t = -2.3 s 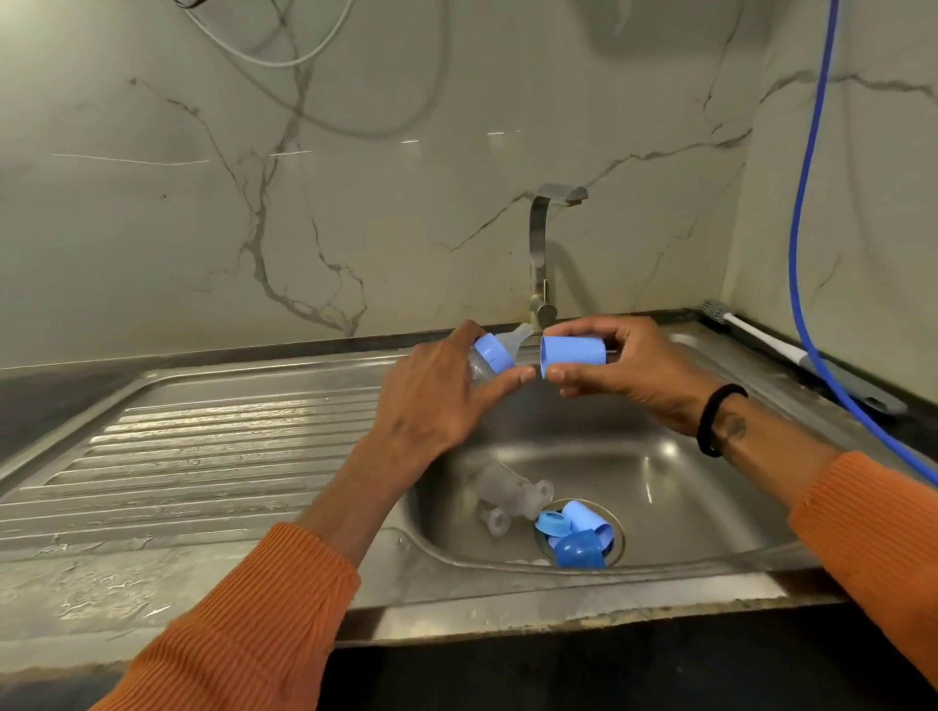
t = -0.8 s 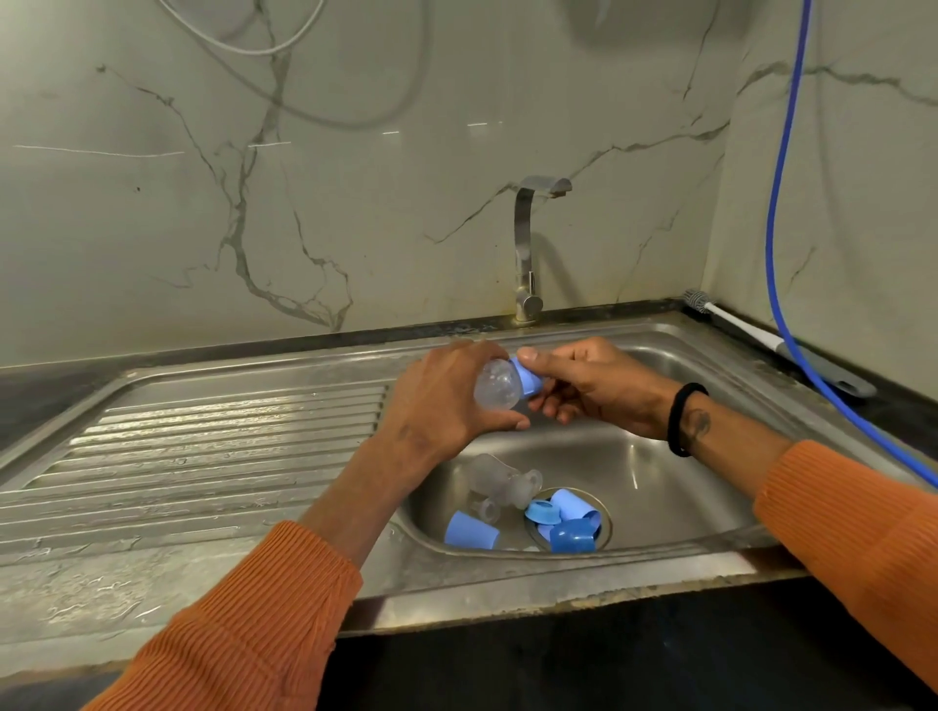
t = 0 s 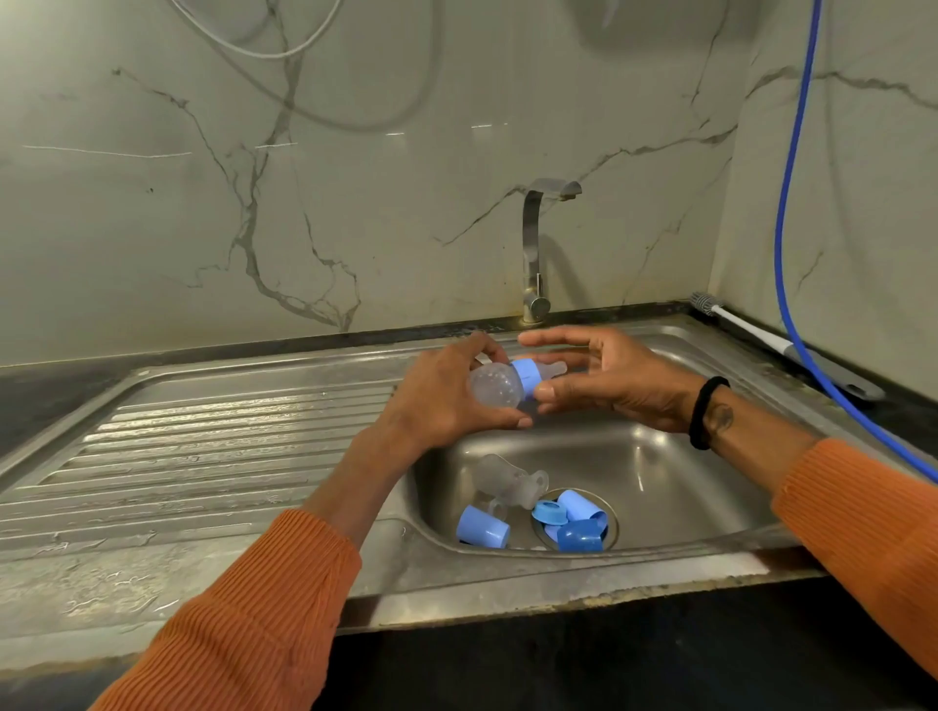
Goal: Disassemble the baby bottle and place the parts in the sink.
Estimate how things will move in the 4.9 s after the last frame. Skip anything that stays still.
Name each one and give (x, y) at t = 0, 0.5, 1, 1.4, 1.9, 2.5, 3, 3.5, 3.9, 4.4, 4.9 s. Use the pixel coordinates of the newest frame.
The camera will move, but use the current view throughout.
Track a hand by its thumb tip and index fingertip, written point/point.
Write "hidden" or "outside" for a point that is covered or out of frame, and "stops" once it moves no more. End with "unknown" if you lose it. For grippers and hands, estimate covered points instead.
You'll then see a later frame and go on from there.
larger clear baby bottle body: (494, 386) (501, 394) (510, 416) (498, 414) (521, 481) (537, 530) stops
light blue screw ring: (526, 377) (535, 391) (551, 390) (556, 383) (558, 447) (531, 397) (516, 377) (529, 370) (535, 367) (544, 366) (545, 372)
clear silicone nipple: (553, 369) (563, 376) (573, 382) (565, 388) (555, 395) (544, 404) (519, 392) (526, 389) hidden hidden hidden
left hand: (534, 422)/(504, 364) (536, 423)/(510, 374) (536, 378)/(517, 393) (512, 364)/(513, 409) (535, 506)/(514, 458) (534, 402)/(529, 395) (513, 378)/(512, 375) (528, 374)/(520, 367) (527, 378)/(523, 363) (517, 378)/(538, 366) (516, 385)/(536, 373)
right hand: (542, 391)/(525, 347) (543, 404)/(535, 379) (551, 417)/(526, 377) (551, 410)/(545, 365) (549, 471)/(550, 432) (530, 421)/(538, 387) (528, 394)/(518, 363) (520, 384)/(527, 367) (534, 379)/(536, 365) (522, 371)/(543, 366) (529, 379)/(539, 374)

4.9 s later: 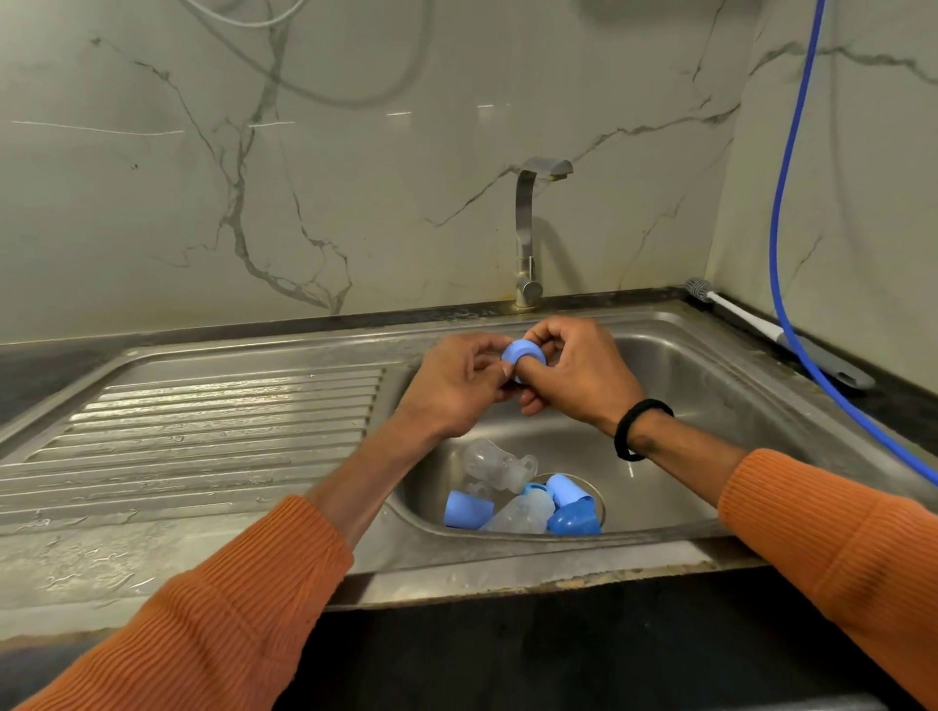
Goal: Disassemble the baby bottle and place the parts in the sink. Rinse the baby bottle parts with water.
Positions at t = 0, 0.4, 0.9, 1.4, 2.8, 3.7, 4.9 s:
light blue screw ring: (523, 355) (523, 356) (525, 361) (515, 366) (596, 471) (598, 509) (598, 509)
left hand: (501, 368)/(522, 357) (514, 364)/(519, 350) (506, 355)/(517, 356) (506, 349)/(514, 361) (509, 454)/(498, 411) (529, 313)/(515, 300) (515, 303)/(512, 317)
right hand: (514, 363)/(524, 358) (519, 368)/(525, 360) (529, 371)/(527, 358) (519, 379)/(515, 358) (607, 479)/(583, 461) (569, 318)/(574, 313) (525, 260)/(522, 257)

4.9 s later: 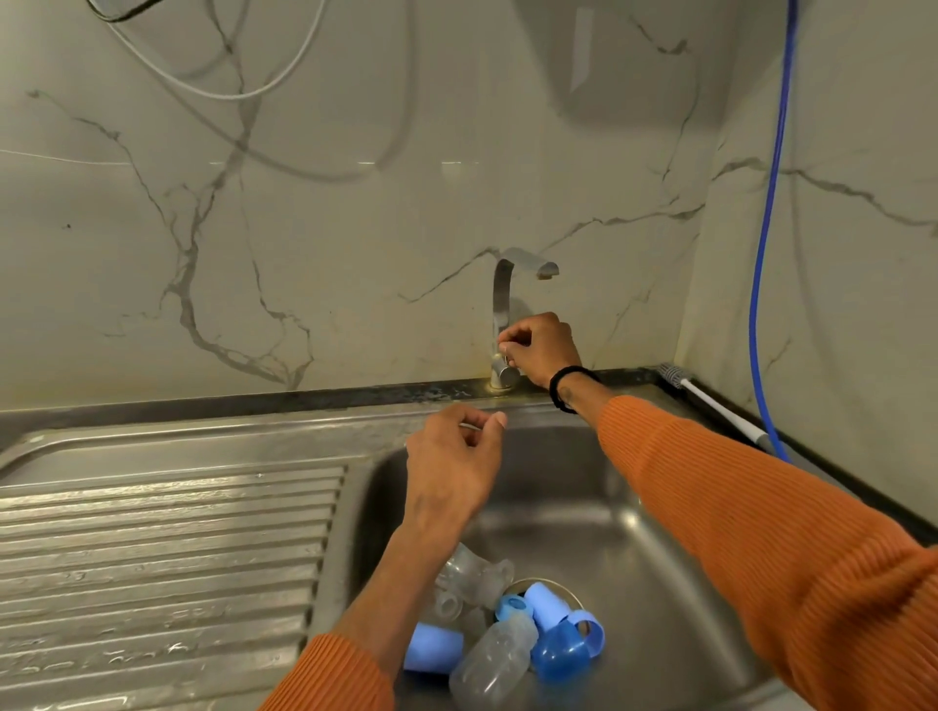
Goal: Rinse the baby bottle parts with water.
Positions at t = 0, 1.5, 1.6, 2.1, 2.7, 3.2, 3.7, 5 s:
small clear baby bottle body: (475, 576) (475, 576) (475, 576) (475, 576) (462, 561) (534, 437) (532, 409) (528, 420)
left hand: (498, 410)/(494, 423) (489, 431)/(486, 436) (492, 444)/(486, 448) (506, 480)/(493, 485) (499, 478)/(490, 484) (517, 456)/(502, 418) (556, 420)/(529, 387) (513, 415)/(522, 428)
right hand: (503, 346)/(500, 342) (557, 400)/(553, 392) (561, 448)/(560, 444) (581, 581)/(564, 582) (456, 607)/(480, 560) (525, 435)/(545, 399) (533, 376)/(521, 393) (519, 399)/(540, 396)

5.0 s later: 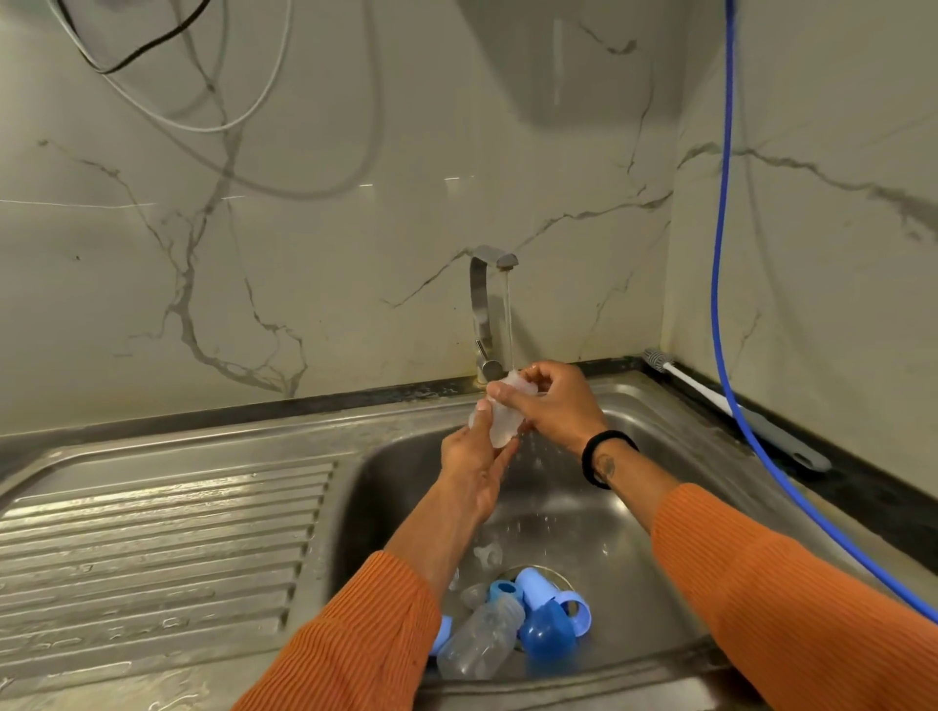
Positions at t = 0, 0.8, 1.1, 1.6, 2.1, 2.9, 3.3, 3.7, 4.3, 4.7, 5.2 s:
small clear baby bottle body: (504, 408) (542, 428) (531, 439) (530, 448) (528, 448) (525, 444) (524, 446) (510, 422) (516, 408) (520, 384) (520, 423)
left hand: (488, 403)/(501, 416) (473, 401)/(467, 390) (478, 354)/(461, 339) (487, 335)/(487, 346) (481, 338)/(487, 355) (491, 335)/(491, 349) (490, 335)/(490, 348) (466, 347)/(452, 354) (540, 409)/(502, 381) (526, 355)/(497, 355) (518, 383)/(497, 408)
right hand: (490, 385)/(513, 383) (527, 404)/(537, 383) (514, 418)/(521, 395) (512, 425)/(519, 403) (509, 425)/(518, 402) (508, 424)/(513, 402) (506, 427)/(512, 402) (498, 411)/(501, 384) (524, 421)/(506, 427) (510, 418)/(511, 416) (516, 456)/(518, 439)

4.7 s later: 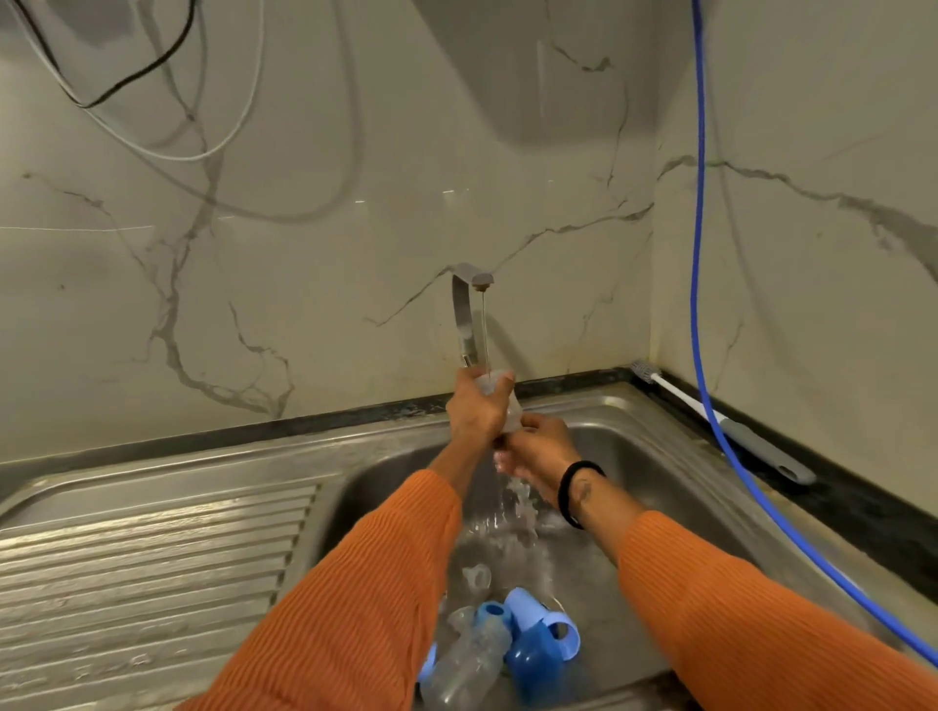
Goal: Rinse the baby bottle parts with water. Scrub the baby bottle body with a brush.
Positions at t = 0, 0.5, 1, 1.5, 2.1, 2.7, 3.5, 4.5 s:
small clear baby bottle body: (501, 402) (502, 441) (495, 428) (480, 459) (417, 451) (391, 441) (374, 436) (381, 419)
white and grey bottle brush: (718, 418) (718, 418) (718, 418) (694, 403) (615, 428) (599, 445) (552, 468) (499, 459)
left hand: (508, 371)/(481, 371) (502, 399)/(483, 425) (518, 428)/(475, 432) (494, 448)/(445, 438) (425, 430)/(386, 422) (370, 424)/(382, 445) (365, 421)/(357, 430) (374, 401)/(365, 406)
right hand: (494, 436)/(495, 433) (502, 474)/(504, 457) (504, 422)/(506, 406) (706, 403)/(706, 402) (629, 436)/(607, 428) (595, 459)/(577, 436) (541, 469)/(520, 453) (496, 458)/(478, 438)

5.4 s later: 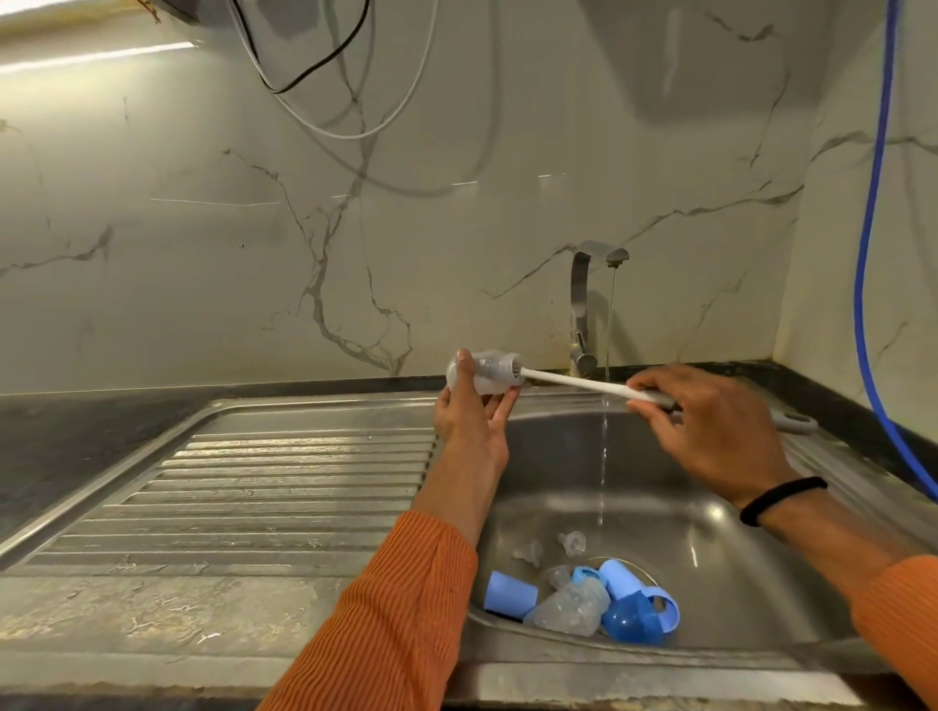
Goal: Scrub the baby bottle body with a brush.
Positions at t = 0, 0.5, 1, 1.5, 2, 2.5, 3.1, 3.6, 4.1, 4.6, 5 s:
small clear baby bottle body: (485, 372) (473, 357) (464, 347) (461, 359) (469, 346) (496, 340) (497, 357) (489, 354) (496, 356) (506, 369) (499, 359)
white and grey bottle brush: (646, 396) (611, 411) (627, 402) (607, 419) (600, 460) (606, 451) (582, 417) (650, 440) (648, 400) (657, 373) (629, 417)
left hand: (476, 355)/(472, 373) (461, 344)/(460, 358) (465, 326)/(434, 327) (449, 344)/(450, 359) (462, 334)/(451, 336) (481, 330)/(487, 334) (491, 340)/(476, 347) (497, 332)/(460, 335) (486, 328)/(473, 356) (490, 343)/(498, 376) (497, 330)/(482, 326)
right hand: (635, 406)/(634, 386) (608, 407)/(598, 420) (615, 412)/(610, 400) (609, 419)/(598, 431) (578, 423)/(559, 410) (584, 414)/(555, 402) (580, 409)/(561, 391) (619, 414)/(594, 402) (639, 406)/(616, 380) (665, 391)/(639, 361) (621, 418)/(607, 414)

